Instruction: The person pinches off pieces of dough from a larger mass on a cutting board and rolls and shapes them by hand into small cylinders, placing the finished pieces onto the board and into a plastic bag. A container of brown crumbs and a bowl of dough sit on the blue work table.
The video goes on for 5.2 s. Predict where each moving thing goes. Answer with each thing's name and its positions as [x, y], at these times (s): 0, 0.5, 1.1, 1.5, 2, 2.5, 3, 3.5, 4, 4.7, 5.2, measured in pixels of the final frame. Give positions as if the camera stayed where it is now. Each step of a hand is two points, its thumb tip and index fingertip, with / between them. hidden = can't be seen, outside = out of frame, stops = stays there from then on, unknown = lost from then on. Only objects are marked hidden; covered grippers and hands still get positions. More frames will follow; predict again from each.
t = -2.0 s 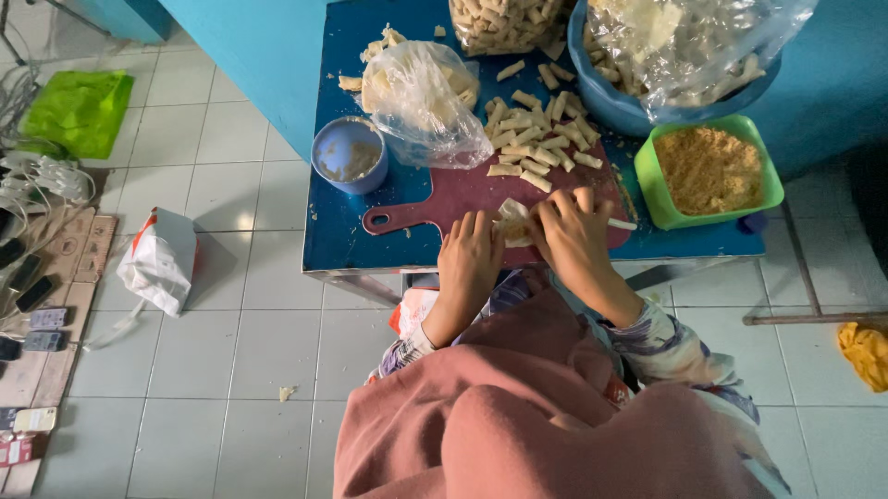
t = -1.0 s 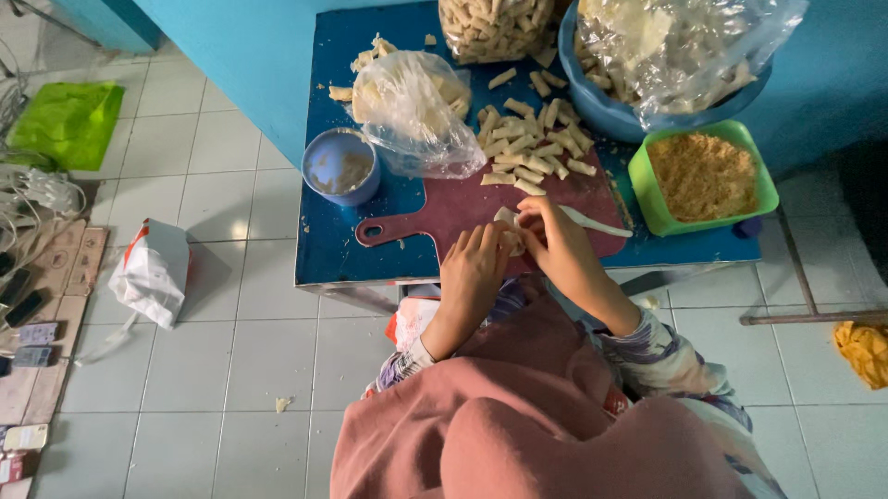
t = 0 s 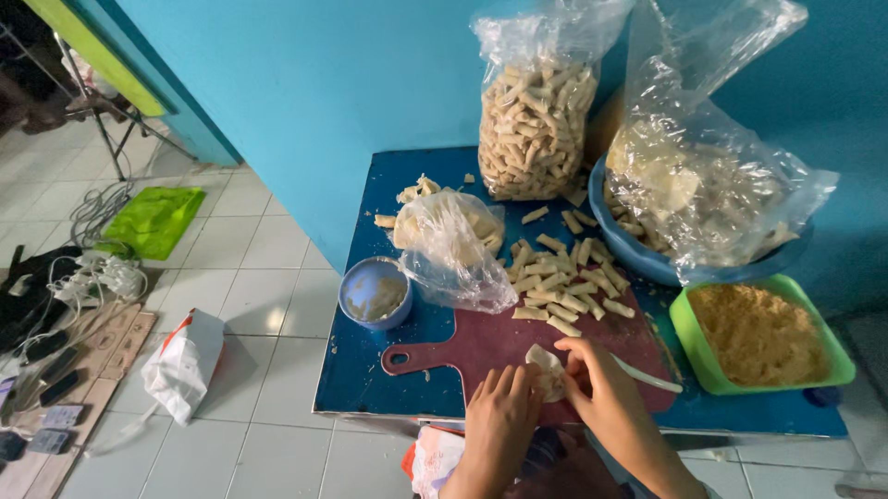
small pale dough wrapper: [545, 373] [540, 371] [543, 379] [542, 372] [544, 368] [540, 368] [536, 366] [537, 371] [537, 365] [533, 366] [581, 299]
left hand: [539, 391]/[530, 377] [536, 390]/[530, 381] [541, 421]/[538, 391] [538, 392]/[531, 382] [535, 386]/[537, 371] [537, 390]/[536, 375] [527, 387]/[535, 355] [529, 383]/[526, 362] [527, 381]/[530, 357] [493, 374]/[493, 344] [458, 342]/[456, 314]
right hand: [562, 381]/[560, 345] [556, 387]/[547, 359] [569, 407]/[552, 386] [553, 395]/[549, 378] [561, 390]/[557, 375] [551, 390]/[550, 377] [552, 386]/[541, 359] [550, 389]/[543, 370] [555, 382]/[546, 362] [541, 375]/[544, 364] [585, 318]/[598, 316]

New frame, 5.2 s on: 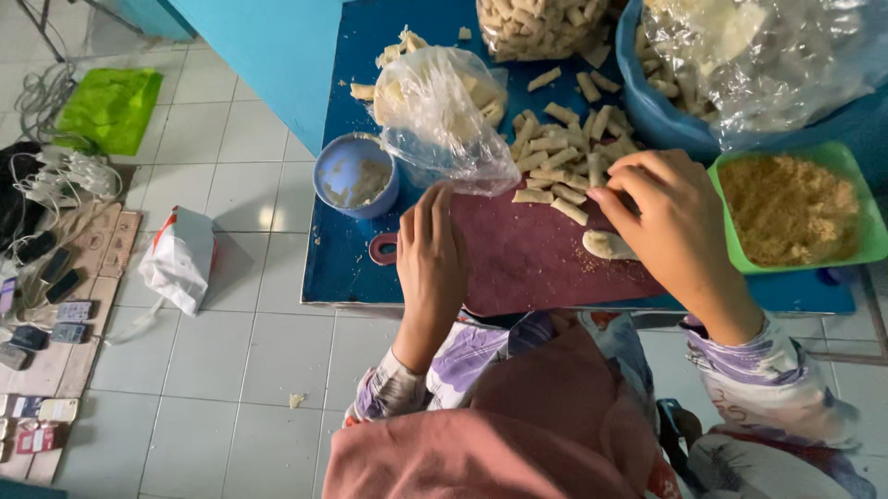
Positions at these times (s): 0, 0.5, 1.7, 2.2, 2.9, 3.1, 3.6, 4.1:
clear plastic bag of dough wrappers: [441, 118] [441, 103] [442, 112] [437, 116] [440, 112] [430, 116] [426, 128] [426, 128]
stack of triangular dough wrappers: hidden hidden hidden hidden hidden hidden [419, 222] [451, 242]
left hand: [453, 225]/[450, 193] [473, 136]/[477, 78] [479, 131]/[472, 98] [469, 132]/[456, 90] [472, 116]/[450, 82] [455, 125]/[443, 84] [428, 239]/[395, 212] [425, 250]/[431, 232]
right hand: [597, 195]/[613, 191] [619, 208]/[617, 195] [619, 219]/[617, 210] [617, 220]/[615, 211] [627, 210]/[625, 196] [631, 214]/[627, 198] [637, 218]/[631, 198] [628, 227]/[623, 209]

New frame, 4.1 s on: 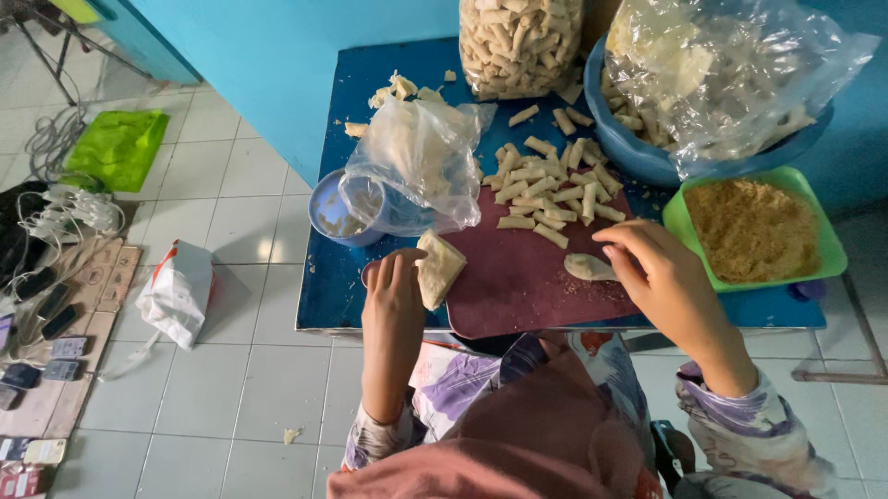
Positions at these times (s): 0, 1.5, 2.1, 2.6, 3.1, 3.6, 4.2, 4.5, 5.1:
white plastic spoon: [594, 270] [594, 270] [594, 270] [603, 268] [592, 270] [533, 277] [566, 248] [613, 255] [625, 273]
stack of triangular dough wrappers: [438, 268] [418, 274] stops
small pale dough wrapper: hidden hidden [380, 246] [454, 263] [530, 293] stops
left hand: [417, 276]/[423, 259] [420, 290]/[415, 283] [352, 233]/[343, 229] [452, 263]/[441, 260] [513, 306]/[511, 278] [501, 319]/[511, 286] [501, 317]/[511, 287] [510, 313]/[513, 289] [507, 305]/[498, 300]
right hand: [608, 252]/[602, 235] [555, 296]/[548, 265] [451, 323]/[431, 290] [618, 287]/[610, 261] [607, 288]/[603, 266] [551, 300]/[528, 275] [588, 277]/[569, 250] [631, 284]/[620, 267] [745, 269]/[756, 247]

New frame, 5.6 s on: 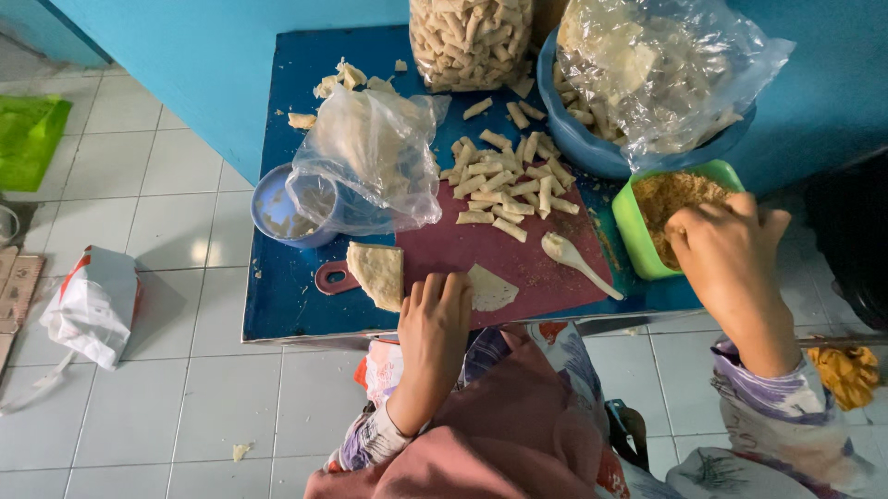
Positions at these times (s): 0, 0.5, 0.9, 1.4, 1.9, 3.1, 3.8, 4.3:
left hand: [469, 289]/[463, 284] [455, 296]/[457, 279] [472, 299]/[461, 280] [475, 301]/[460, 277] [480, 304]/[468, 287] [472, 300]/[471, 286] [476, 304]/[467, 295] [466, 305]/[463, 298]
right hand: [676, 232]/[679, 241] [531, 272]/[536, 265] [481, 300]/[475, 287] [482, 300]/[487, 285] [508, 295]/[513, 283] [499, 296]/[491, 283] [493, 307]/[482, 293] [481, 323]/[483, 290]

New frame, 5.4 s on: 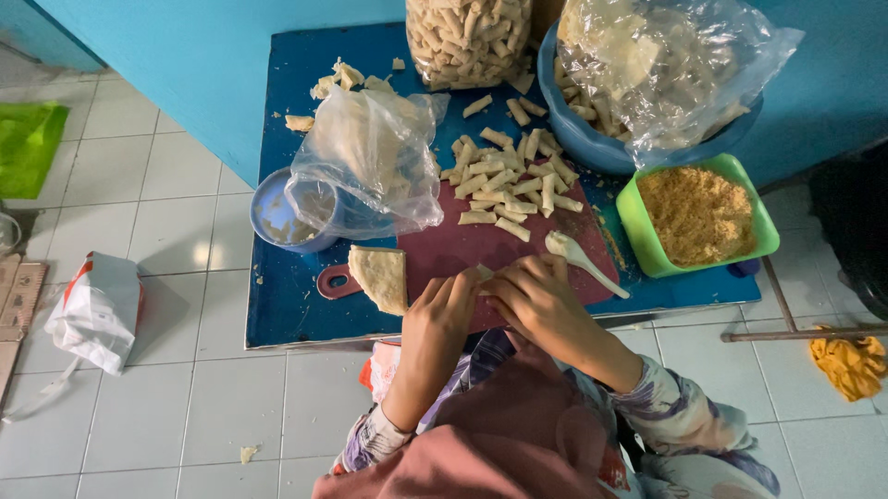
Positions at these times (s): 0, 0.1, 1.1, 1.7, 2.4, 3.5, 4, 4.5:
small pale dough wrapper: [483, 279] [481, 281] [483, 277] [483, 271] [505, 217] [524, 248] [515, 237] hidden
small pale dough wrapper: hidden hidden hidden hidden hidden [292, 277] [471, 268] [490, 285]
left hand: [474, 294]/[478, 272] [481, 302]/[477, 276] [476, 284]/[475, 267] [465, 299]/[472, 257] [407, 305]/[388, 283] [277, 277]/[269, 278] [491, 278]/[484, 274] [477, 305]/[475, 281]
right hand: [495, 304]/[485, 286] [495, 300]/[484, 282] [495, 288]/[487, 271] [500, 287]/[490, 267] [511, 226]/[509, 209] [432, 311]/[402, 287] [520, 246]/[514, 230] [533, 170]/[537, 166]

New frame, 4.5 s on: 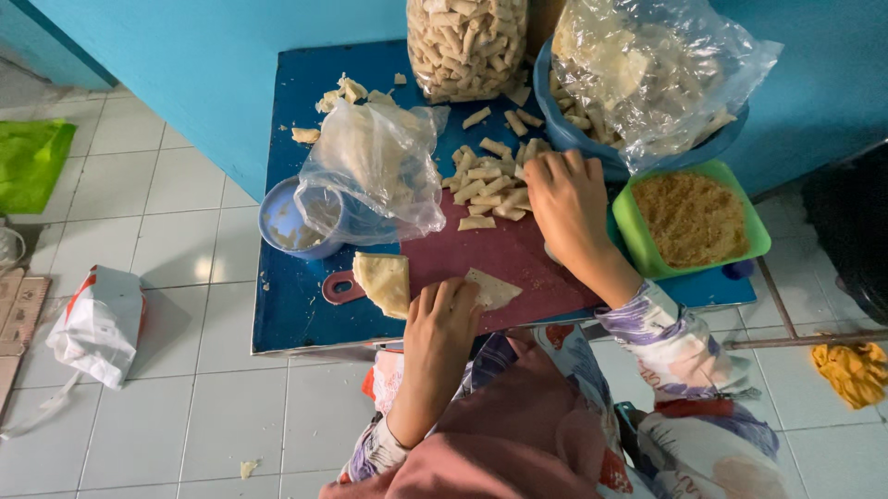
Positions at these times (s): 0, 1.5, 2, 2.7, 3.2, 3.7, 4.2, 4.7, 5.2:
white plastic spoon: hidden [495, 249] [578, 244] [583, 262] stops
left hand: [479, 310]/[476, 287] [460, 328]/[470, 295] [460, 328]/[469, 297] [462, 313]/[456, 308] [465, 298]/[453, 285] [458, 308]/[450, 289] [459, 306]/[456, 290] [469, 307]/[468, 295] [475, 306]/[472, 283]
right hand: [530, 178]/[535, 174] [517, 273]/[495, 251] [598, 274]/[584, 260] [658, 242]/[659, 230] [678, 229]/[683, 229] [488, 297]/[485, 285] [483, 308]/[475, 296] [512, 295]/[515, 285] [503, 294]/[511, 281]

